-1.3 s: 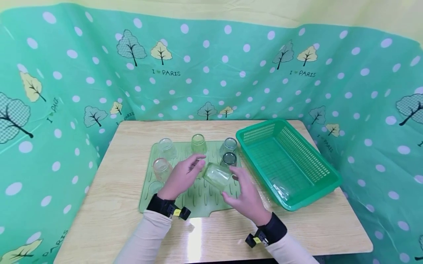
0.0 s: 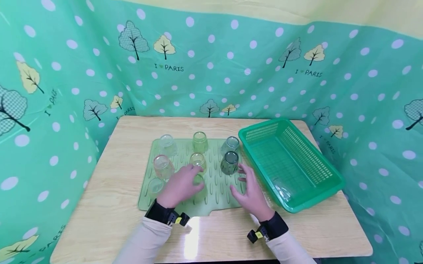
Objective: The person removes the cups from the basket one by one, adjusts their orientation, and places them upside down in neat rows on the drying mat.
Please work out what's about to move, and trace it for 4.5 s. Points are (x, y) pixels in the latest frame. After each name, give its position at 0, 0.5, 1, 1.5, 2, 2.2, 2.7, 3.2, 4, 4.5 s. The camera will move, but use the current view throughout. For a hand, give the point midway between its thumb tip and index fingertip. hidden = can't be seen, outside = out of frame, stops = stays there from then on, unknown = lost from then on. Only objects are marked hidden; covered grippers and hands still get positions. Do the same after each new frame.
clear glass cup: (282, 191) (282, 191) (282, 191) (282, 191) (282, 191) (282, 191) (280, 184) (278, 182) (281, 148) (249, 166)
left hand: (202, 178) (203, 185) (197, 151) (189, 142) (190, 143) (188, 145) (186, 148) (185, 148) (205, 144) (228, 157)
right hand: (233, 176) (224, 161) (213, 144) (211, 140) (232, 131) (264, 141) (278, 189) (278, 190) (278, 150) (246, 167)

